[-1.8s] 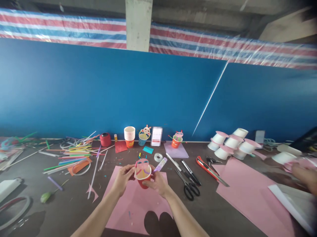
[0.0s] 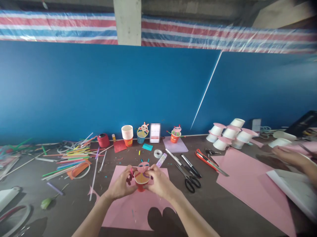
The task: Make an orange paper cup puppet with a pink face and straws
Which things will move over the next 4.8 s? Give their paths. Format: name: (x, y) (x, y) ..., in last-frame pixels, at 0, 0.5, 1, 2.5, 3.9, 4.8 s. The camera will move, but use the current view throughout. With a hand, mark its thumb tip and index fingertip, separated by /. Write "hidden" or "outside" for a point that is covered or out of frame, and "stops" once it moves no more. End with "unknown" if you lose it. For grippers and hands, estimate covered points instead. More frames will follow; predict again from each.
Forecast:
orange paper cup puppet with pink face and straws: (142, 180) (141, 181) (141, 182) (142, 168) (142, 172) (142, 173)
left hand: (136, 185)/(139, 174) (140, 185)/(142, 175) (139, 184)/(142, 173) (140, 166)/(141, 160) (135, 167)/(136, 155) (134, 164)/(134, 159)
right hand: (143, 187)/(142, 176) (143, 185)/(141, 177) (148, 179)/(147, 167) (154, 157)/(152, 156) (148, 158)/(150, 162) (149, 161)/(150, 162)

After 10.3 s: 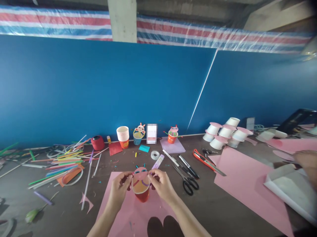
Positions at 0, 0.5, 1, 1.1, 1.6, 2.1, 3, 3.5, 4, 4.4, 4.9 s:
orange paper cup puppet with pink face and straws: (141, 188) (140, 179) (138, 181) (138, 180) (140, 180) (140, 177) (141, 172) (140, 177) (140, 174) (139, 171) (139, 170)
left hand: (132, 176)/(133, 175) (129, 175)/(129, 169) (142, 189)/(140, 170) (141, 186)/(140, 173) (141, 180)/(143, 166) (141, 175)/(143, 164) (139, 169)/(143, 160) (144, 179)/(145, 165) (141, 178)/(140, 165) (137, 174)/(137, 165) (132, 166)/(134, 165)
right hand: (148, 174)/(147, 177) (150, 175)/(149, 175) (149, 172)/(145, 170) (149, 172)/(145, 170) (148, 167)/(145, 172) (145, 171)/(144, 165) (140, 176)/(142, 161) (142, 167)/(140, 165) (142, 167)/(142, 163) (138, 177)/(141, 157) (137, 175)/(140, 156)

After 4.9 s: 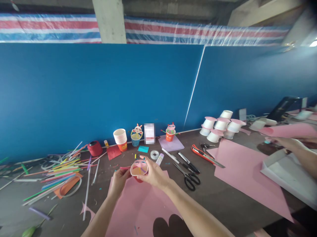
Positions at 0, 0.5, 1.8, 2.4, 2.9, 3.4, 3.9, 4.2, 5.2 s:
orange paper cup puppet with pink face and straws: (139, 172) (138, 167) (137, 157) (137, 157) (137, 157) (137, 157) (137, 157) (136, 155) (125, 157)
left hand: (132, 169)/(135, 167) (130, 164)/(132, 166) (140, 228)/(139, 194) (115, 213)/(115, 195) (149, 229)/(150, 201) (128, 191)/(121, 173) (142, 163)/(134, 153) (141, 160)/(134, 155) (129, 161)/(122, 160)
right hand: (138, 177)/(139, 157) (136, 171)/(138, 155) (161, 207)/(153, 186) (168, 230)/(168, 195) (151, 235)/(150, 198) (153, 234)/(149, 200) (155, 229)/(149, 201) (153, 227)/(150, 201) (154, 225)/(149, 202)

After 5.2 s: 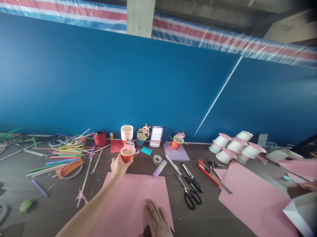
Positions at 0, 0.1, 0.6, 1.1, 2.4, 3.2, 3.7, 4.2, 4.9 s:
orange paper cup puppet with pink face and straws: (127, 153) (128, 152) (132, 150) stops
small teal paper piece: (147, 151) (147, 151) (147, 151) (147, 151) (147, 151) (141, 163) (133, 179) (137, 182) (140, 184)
left hand: (131, 158)/(124, 156) (132, 158)/(125, 154) (135, 156)/(127, 152) (136, 158)/(125, 149) (134, 230)/(138, 196) (133, 230)/(138, 197) (132, 174)/(135, 178) (135, 179)/(135, 178) (139, 183)/(138, 183)
right hand: (143, 231)/(143, 205) (144, 231)/(143, 205) (145, 230)/(145, 204) (145, 232)/(144, 205) (151, 161)/(151, 158) (145, 166)/(144, 167) (140, 187)/(134, 182) (143, 184)/(144, 189) (146, 184)/(147, 189)

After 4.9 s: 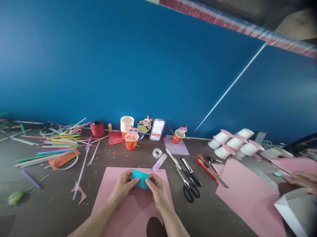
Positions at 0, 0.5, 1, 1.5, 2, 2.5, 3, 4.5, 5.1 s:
small teal paper piece: (141, 178) (140, 182) (139, 191) (139, 184) (138, 182) (138, 182) (138, 183) (138, 185) (137, 185)
black-handled scissors: (187, 186) (187, 186) (187, 186) (187, 186) (186, 190) (162, 198) (159, 197) (158, 194) (157, 193)
left hand: (140, 177)/(139, 177) (142, 182)/(139, 184) (143, 190)/(141, 193) (142, 180)/(143, 185) (141, 178)/(142, 181) (141, 178)/(142, 181) (141, 179)/(142, 182) (141, 180)/(142, 187) (141, 181)/(142, 188)
right hand: (147, 179)/(148, 183) (146, 180)/(148, 185) (145, 183)/(146, 186) (176, 179)/(175, 179) (191, 197)/(191, 198) (163, 207)/(166, 202) (159, 205)/(163, 201) (158, 202)/(163, 198) (156, 200)/(161, 197)

